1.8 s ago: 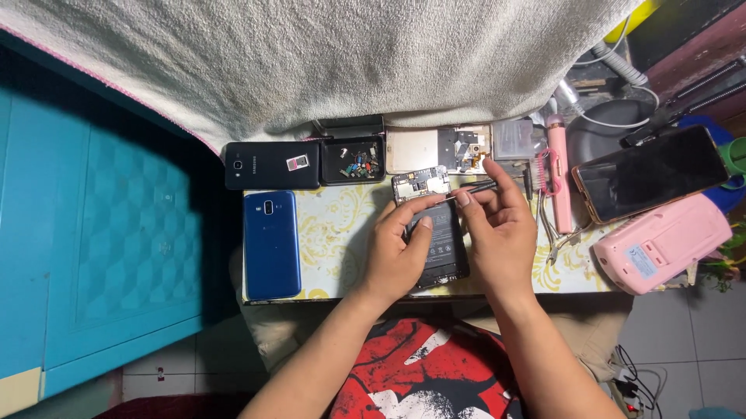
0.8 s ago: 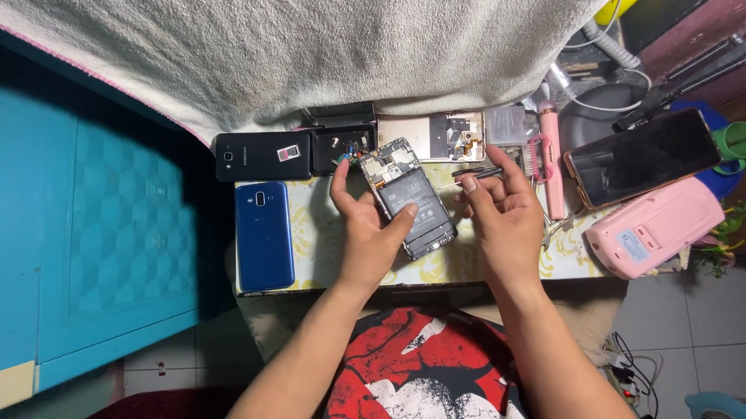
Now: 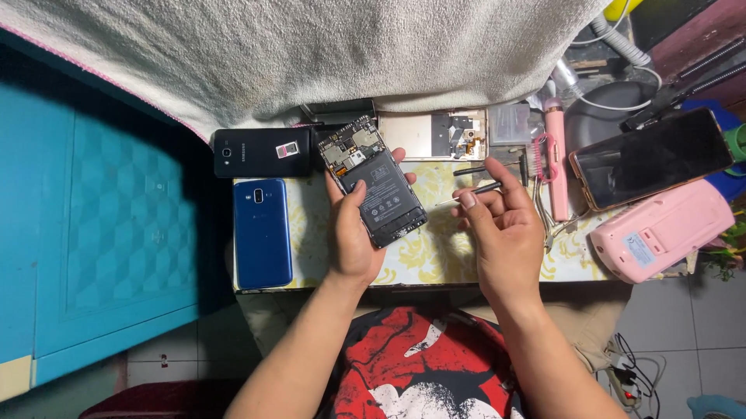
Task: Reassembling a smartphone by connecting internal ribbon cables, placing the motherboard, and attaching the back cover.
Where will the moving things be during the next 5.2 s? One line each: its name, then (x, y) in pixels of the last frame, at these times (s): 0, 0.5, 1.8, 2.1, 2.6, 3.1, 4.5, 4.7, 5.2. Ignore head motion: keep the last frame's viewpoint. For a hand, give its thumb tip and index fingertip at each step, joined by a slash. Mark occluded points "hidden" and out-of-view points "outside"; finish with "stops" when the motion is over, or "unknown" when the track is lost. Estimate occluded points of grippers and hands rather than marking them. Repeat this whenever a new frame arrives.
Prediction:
opened smartphone with exposed battery: (373, 183) (363, 186) (360, 196) (359, 195) (359, 196) (361, 197) (372, 193) stops
small black screwdriver: (473, 193) (468, 198) (459, 199) (459, 198) (458, 199) (455, 203) (431, 217) stops
left hand: (363, 183)/(349, 149) (324, 180)/(361, 153) (320, 205)/(372, 162) (322, 205)/(372, 163) (324, 206)/(370, 162) (326, 206)/(365, 160) (343, 191)/(396, 161) stops
right hand: (469, 196)/(490, 161) (459, 204)/(487, 165) (446, 207)/(475, 169) (445, 207)/(474, 169) (446, 206)/(473, 170) (441, 211)/(465, 177) (440, 218)/(459, 222) (434, 218)/(454, 215) (453, 222)/(460, 222)

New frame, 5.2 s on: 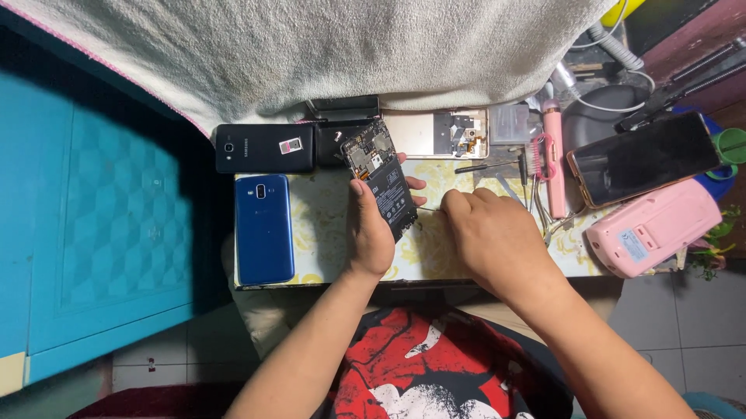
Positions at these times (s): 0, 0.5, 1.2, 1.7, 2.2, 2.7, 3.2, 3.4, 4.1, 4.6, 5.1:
opened smartphone with exposed battery: (381, 179) (383, 198) (377, 220) (474, 231) (471, 224) (480, 234) stops
gold phone back cover: (435, 134) (435, 134) (435, 134) (435, 134) (444, 137) (431, 190) (409, 276) (420, 261) (413, 257) (429, 260) (430, 267)
small black screwdriver: (431, 209) (502, 196) (510, 196) stops
small pink brush: (541, 157) (541, 157) (541, 157) (541, 157) (541, 157) (541, 157) (541, 157) (537, 156) (525, 151) (475, 185) (430, 198)
left hand: (350, 180)/(399, 156) (331, 179)/(394, 155) (335, 220)/(381, 181) (409, 175)/(415, 154) (413, 155)/(417, 169) (411, 230)/(416, 228) (349, 221)/(424, 209) (370, 213)/(460, 214) (351, 217)/(448, 206) (397, 223)/(469, 243) (408, 223)/(470, 242)
right hand: (455, 216)/(461, 217) (508, 201)/(513, 190) (403, 292)/(424, 220) (467, 276)/(489, 217) (455, 259)/(474, 215) (512, 203)/(511, 214) (450, 244)/(429, 209) (512, 176)/(508, 156) (551, 159)/(557, 148) (491, 206)/(491, 181) (449, 214)/(424, 194)

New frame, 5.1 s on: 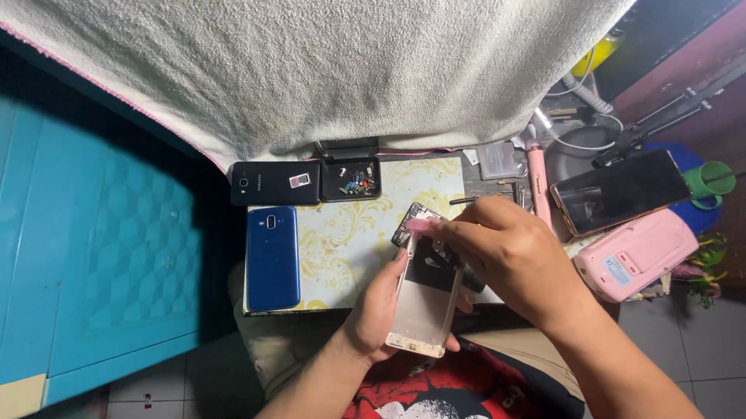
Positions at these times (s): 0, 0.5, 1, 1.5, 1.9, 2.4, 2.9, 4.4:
gold phone back cover: (427, 291) (409, 271) (395, 232) (406, 224) (412, 245) (389, 253) (375, 256) (449, 259)
small pink brush: (424, 227) (446, 229) (404, 294) (412, 278) (407, 205) (412, 263) (497, 198) (503, 200)
left hand: (406, 250)/(462, 267) (376, 240)/(434, 240) (354, 215)/(413, 204) (370, 209)/(422, 196) (384, 247)/(411, 210) (338, 251)/(397, 218) (350, 237)/(372, 225) (487, 365)/(403, 225)
right hand: (441, 241)/(418, 223) (464, 247)/(450, 228) (421, 316)/(409, 300) (430, 300)/(413, 278) (414, 224)/(412, 211) (418, 288)/(410, 263) (515, 221)/(506, 200) (448, 287)/(451, 284)

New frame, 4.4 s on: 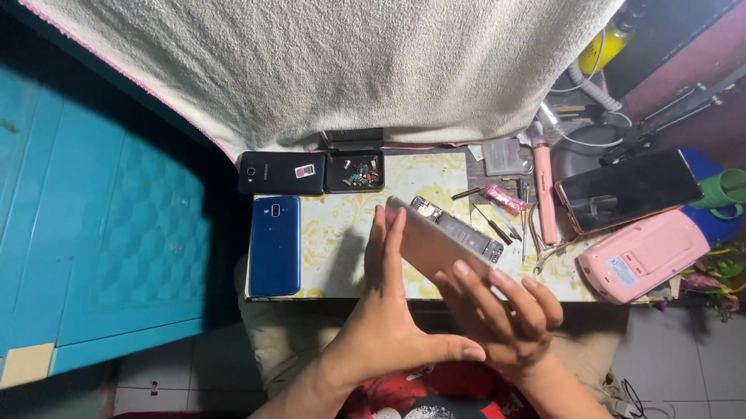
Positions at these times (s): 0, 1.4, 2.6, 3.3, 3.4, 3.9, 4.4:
opened smartphone with exposed battery: (459, 230) (432, 236) (417, 207) (429, 265) (429, 265) (429, 265) (426, 210)
gold phone back cover: (443, 250) (390, 265) (401, 261) (398, 265) (398, 265) (407, 262) (412, 256)
left hand: (476, 356)/(399, 215) (424, 331)/(370, 220) (429, 327)/(392, 212) (420, 323)/(391, 219) (418, 321)/(392, 221) (428, 329)/(402, 213) (436, 316)/(409, 207)
right hand: (443, 280)/(445, 276) (434, 272)/(450, 255) (412, 253)/(402, 215) (400, 221)/(401, 216) (404, 221)/(399, 208) (421, 238)/(410, 206) (415, 235)/(424, 223)

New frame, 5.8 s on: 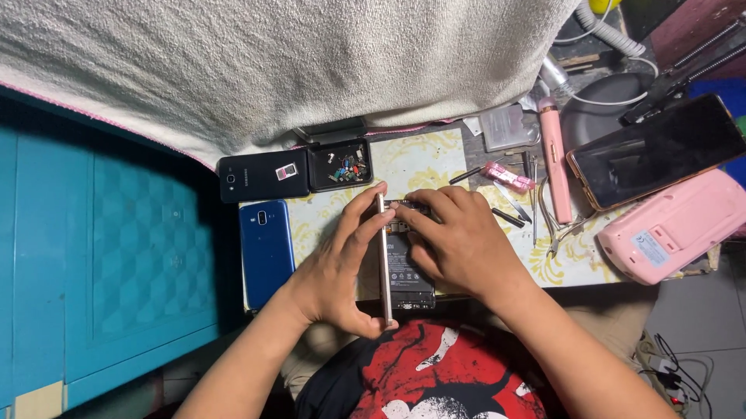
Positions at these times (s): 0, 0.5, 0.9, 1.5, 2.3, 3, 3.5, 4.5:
gold phone back cover: (385, 261) (387, 260) (386, 258) (368, 255) (361, 268) (360, 266) (360, 268) (352, 275)
left hand: (395, 325)/(393, 214) (397, 326)/(395, 217) (398, 325)/(395, 214) (382, 342)/(377, 227) (373, 214)/(371, 215) (380, 209)/(380, 210) (385, 208)/(380, 209) (387, 206)/(375, 202)
right hand: (415, 245)/(402, 208) (415, 245)/(402, 210) (408, 252)/(399, 208) (404, 242)/(396, 206) (412, 236)/(404, 212) (408, 234)/(414, 221) (404, 233)/(409, 216) (407, 231)/(408, 209)

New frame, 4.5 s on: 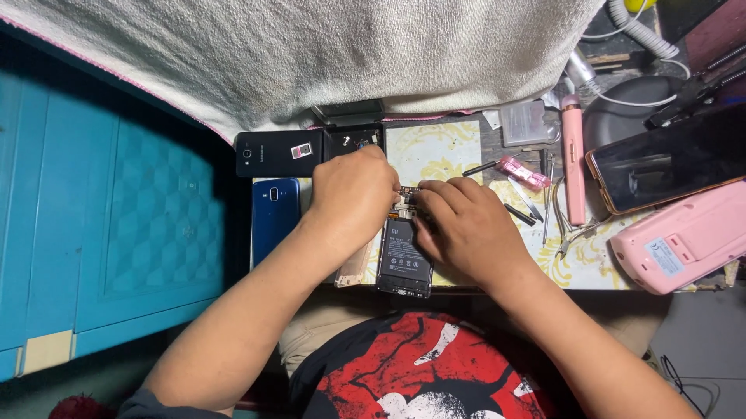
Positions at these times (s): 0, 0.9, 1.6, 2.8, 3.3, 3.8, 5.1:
opened smartphone with exposed battery: (404, 243) (404, 243) (407, 239) (444, 212) (438, 209) (440, 221) (436, 205)
gold phone back cover: (357, 256) (361, 260) (360, 240) (389, 237) (414, 243) (390, 242) (408, 257)
left hand: (397, 191)/(386, 187) (395, 180)/(380, 176) (364, 203)/(350, 158) (347, 180)/(374, 151) (422, 207)/(394, 156) (381, 201)/(399, 154) (398, 222)/(404, 166)
right hand: (414, 218)/(418, 196) (419, 221)/(413, 197) (379, 277)/(445, 206) (443, 223)/(441, 206) (432, 243)/(458, 254) (434, 233)/(459, 200) (421, 206)/(452, 191)

